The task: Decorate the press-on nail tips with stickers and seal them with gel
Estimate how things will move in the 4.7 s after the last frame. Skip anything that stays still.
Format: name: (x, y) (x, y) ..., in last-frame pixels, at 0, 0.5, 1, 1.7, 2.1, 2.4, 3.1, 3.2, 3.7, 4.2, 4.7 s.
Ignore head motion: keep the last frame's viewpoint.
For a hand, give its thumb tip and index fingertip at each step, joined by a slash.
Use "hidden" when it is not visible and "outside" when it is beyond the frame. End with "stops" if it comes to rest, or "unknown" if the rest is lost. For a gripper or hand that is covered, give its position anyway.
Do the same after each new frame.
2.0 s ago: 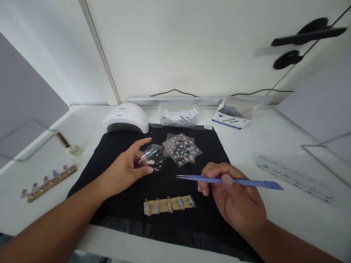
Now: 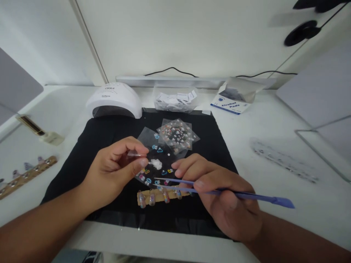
purple tweezers: (225, 192) (225, 185) (233, 196) (250, 200) (232, 198) (232, 198) (231, 195) (230, 196) (232, 194) (235, 207) (223, 208)
clear sticker sheet with blue, pink and yellow designs: (156, 161) (158, 161) (160, 143) (170, 197) (163, 201) (160, 200) (158, 191) (157, 191) (153, 175) (156, 183) (156, 193)
left hand: (147, 159)/(149, 155) (147, 165)/(152, 147) (152, 169)/(161, 147) (151, 194)/(162, 150) (156, 200)/(168, 185) (155, 194)/(159, 189) (154, 190)/(160, 179) (153, 189)/(158, 180) (150, 175)/(158, 157) (151, 181)/(160, 169) (152, 189)/(159, 176)
right hand: (233, 196)/(194, 191) (231, 181)/(197, 179) (244, 200)/(201, 192) (259, 201)/(215, 219) (241, 201)/(202, 221) (236, 205)/(199, 217) (242, 206)/(195, 200) (240, 206)/(194, 200) (241, 204)/(199, 196) (242, 219)/(197, 206) (238, 225)/(193, 208)

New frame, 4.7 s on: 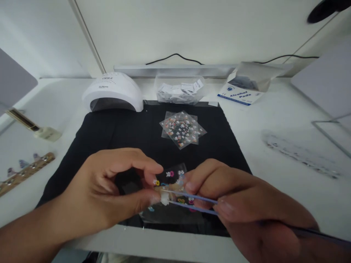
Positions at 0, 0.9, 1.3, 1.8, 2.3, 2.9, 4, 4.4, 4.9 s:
purple tweezers: (258, 221) hidden (250, 207) (252, 205) (255, 211) hidden (237, 200) hidden hidden
clear sticker sheet with blue, pink and yellow designs: (163, 195) (167, 200) (166, 193) (167, 193) (167, 197) (169, 199) (141, 151) (160, 200) (165, 201)
left hand: (158, 190)/(166, 176) (161, 196)/(173, 180) (160, 189)/(171, 179) (161, 190)/(167, 184) (159, 189)/(166, 188) (161, 193)/(167, 191) (138, 138)/(133, 128) (156, 191)/(162, 181) (155, 194)/(167, 193)

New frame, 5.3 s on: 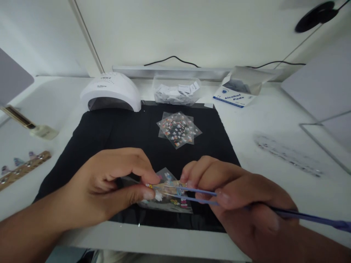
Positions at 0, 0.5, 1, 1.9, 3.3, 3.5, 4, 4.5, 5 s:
purple tweezers: (255, 207) (252, 207) (252, 206) (252, 207) (235, 198) (235, 201) (239, 205) (239, 202) (240, 210)
clear sticker sheet with blue, pink and yellow designs: (163, 193) (163, 194) (164, 197) (165, 199) (161, 223) stops
left hand: (153, 190)/(161, 189) (152, 190)/(161, 191) (153, 192)/(162, 193) (155, 196)/(165, 194) (160, 219)/(170, 214) (159, 219)/(172, 215) (158, 217)/(168, 218) stops
right hand: (269, 214)/(219, 213) (265, 217)/(215, 212) (277, 208)/(219, 216) unknown

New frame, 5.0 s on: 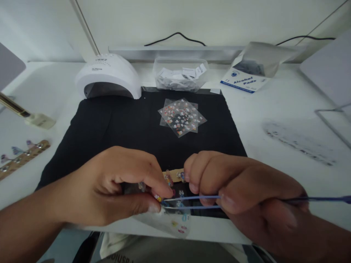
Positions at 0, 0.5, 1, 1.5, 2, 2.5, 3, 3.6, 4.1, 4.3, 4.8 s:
purple tweezers: (259, 202) (262, 210) (258, 195) (257, 191) (246, 183) (246, 187) (247, 188) (246, 189) (248, 205) (252, 202) (253, 208)
clear sticker sheet with blue, pink and yellow designs: (165, 212) (164, 210) (165, 209) (165, 212) (162, 215) (158, 217) (157, 222) (158, 224) (156, 216) (157, 214) (155, 211)
small blue nail sticker: (164, 203) (164, 201) (165, 205) (165, 207) (163, 209) (161, 210) (162, 210) (161, 211) (161, 204) (162, 203) (161, 200)
left hand: (161, 205)/(173, 204) (162, 205)/(174, 205) (162, 206)/(177, 210) (161, 208)/(175, 214) (158, 205)/(174, 211) (156, 204)/(176, 205) (154, 201)/(175, 209) (153, 198)/(172, 203) (156, 193)/(172, 199) (154, 193)/(170, 201) (156, 190)/(171, 198)

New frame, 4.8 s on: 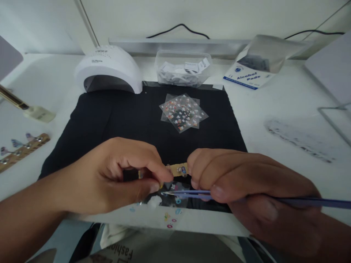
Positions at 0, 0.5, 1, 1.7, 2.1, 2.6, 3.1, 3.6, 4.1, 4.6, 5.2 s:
purple tweezers: (259, 199) (255, 201) (255, 207) (258, 206) (257, 207) hidden (261, 223) hidden (289, 174) (282, 172) hidden
clear sticker sheet with blue, pink and yellow designs: (157, 203) (156, 200) (156, 199) (157, 199) (157, 197) (157, 195) (157, 196) (142, 150) (140, 134) stops
small blue nail sticker: (163, 193) (162, 191) (163, 188) (163, 188) (162, 188) (163, 188) (163, 195) (175, 188) (181, 185) (176, 182) (181, 174)
left hand: (158, 183)/(173, 191) (160, 180)/(170, 186) (160, 176)/(169, 184) (160, 174)/(170, 182) (161, 176)/(170, 184) (161, 175)/(169, 183) (162, 173)/(172, 180) (146, 133)/(148, 128) (162, 179)/(171, 182) (167, 175)/(162, 185) (169, 172)/(173, 175)
right hand: (256, 215)/(211, 206) (249, 208)/(213, 211) unknown

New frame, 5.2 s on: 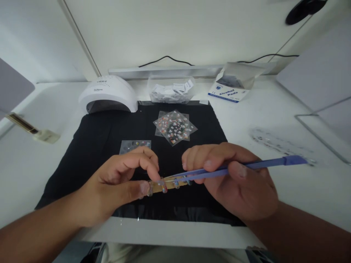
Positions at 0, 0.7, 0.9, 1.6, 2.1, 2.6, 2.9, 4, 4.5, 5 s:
purple tweezers: (236, 169) (236, 166) (237, 165) (238, 158) (231, 165) (216, 159) (208, 155) (200, 153) stops
small blue nail sticker: (161, 183) (164, 180) (164, 180) (171, 174) (164, 179) (160, 176) (163, 175) (158, 177) (158, 176) hidden
left hand: (155, 183)/(158, 185) (155, 184)/(163, 180) (155, 185)/(164, 180) (147, 192)/(161, 176) (143, 182)/(158, 170) (142, 182)/(154, 170) (149, 189)/(158, 173) (156, 185)/(157, 181) (156, 184)/(158, 179) (152, 186)/(158, 188)
right hand: (237, 162)/(206, 171) (242, 156)/(212, 169) (240, 152)/(216, 168) (232, 145)/(217, 158) (221, 151)/(207, 164) (204, 155)/(192, 167) (196, 152)/(187, 165) (188, 152)/(182, 165) stops

